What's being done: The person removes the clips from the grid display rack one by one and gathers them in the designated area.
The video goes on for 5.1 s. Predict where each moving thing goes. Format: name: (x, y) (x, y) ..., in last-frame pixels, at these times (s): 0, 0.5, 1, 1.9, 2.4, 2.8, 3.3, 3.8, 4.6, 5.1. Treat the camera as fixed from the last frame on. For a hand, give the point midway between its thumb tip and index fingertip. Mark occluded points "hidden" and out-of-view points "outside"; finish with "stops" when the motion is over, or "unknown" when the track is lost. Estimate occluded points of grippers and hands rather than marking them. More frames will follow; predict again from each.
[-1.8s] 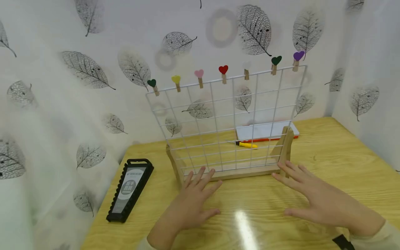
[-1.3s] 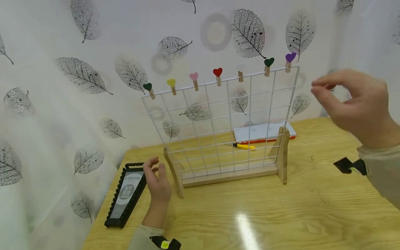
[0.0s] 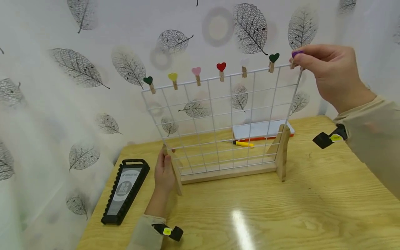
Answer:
purple heart clip: (295, 58) (301, 55) (321, 79) (280, 185) (277, 189) (277, 189) (283, 191) stops
right hand: (295, 54) (303, 48) (319, 75) (276, 184) (271, 188) (270, 188) (269, 172) (288, 101) (273, 59) (276, 63)

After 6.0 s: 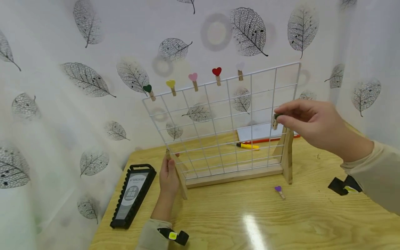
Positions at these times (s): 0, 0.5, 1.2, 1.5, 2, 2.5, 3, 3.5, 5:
green heart clip: (276, 121) (270, 173) (270, 195) stops
right hand: (278, 118) (269, 172) (268, 193) (270, 196) (269, 197) (262, 180) (261, 113) (242, 64) (247, 67)

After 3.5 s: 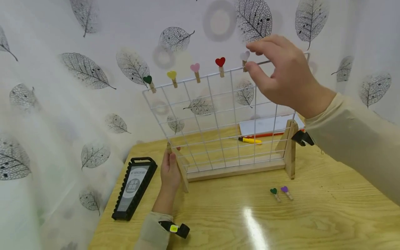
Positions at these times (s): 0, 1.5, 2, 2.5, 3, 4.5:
white heart clip: (245, 60) (250, 61) (257, 108) (260, 152) (262, 182) (263, 195)
right hand: (248, 55) (253, 59) (260, 105) (262, 152) (261, 181) (259, 169)

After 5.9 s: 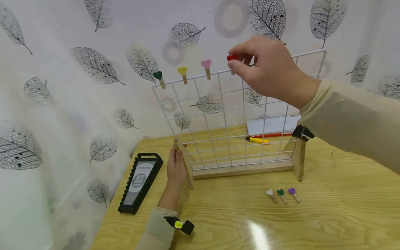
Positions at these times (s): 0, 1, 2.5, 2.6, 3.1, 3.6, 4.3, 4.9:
red heart clip: (233, 62) (233, 66) (261, 176) (261, 183) (259, 194) (260, 194) (261, 199) (259, 199)
right hand: (230, 59) (232, 64) (259, 176) (258, 182) (256, 196) (256, 194) (257, 198) (244, 154)

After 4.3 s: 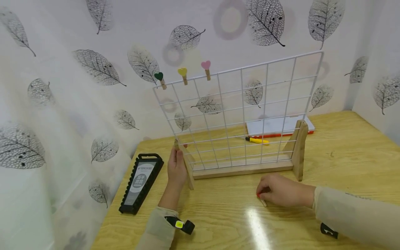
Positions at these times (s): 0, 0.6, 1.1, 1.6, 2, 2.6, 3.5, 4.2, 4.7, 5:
pink heart clip: (207, 69) (207, 69) (207, 69) (207, 69) (208, 68) (208, 73) (233, 115) (262, 182) (266, 216) (266, 216)
right hand: (256, 198) (243, 154) (225, 84) (199, 62) (202, 67) (206, 72) (232, 115) (260, 180) (264, 215) (263, 216)

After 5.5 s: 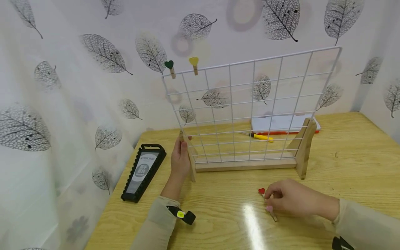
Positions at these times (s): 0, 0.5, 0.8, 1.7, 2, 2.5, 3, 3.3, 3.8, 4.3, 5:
yellow heart clip: (194, 65) (194, 65) (194, 65) (194, 64) (194, 65) (195, 69) (200, 71) (219, 88) (253, 142) (275, 186) (278, 211)
right hand: (264, 204) (246, 145) (223, 97) (194, 62) (190, 64) (196, 68) (200, 72) (219, 87) (253, 138) (273, 185) (275, 210)

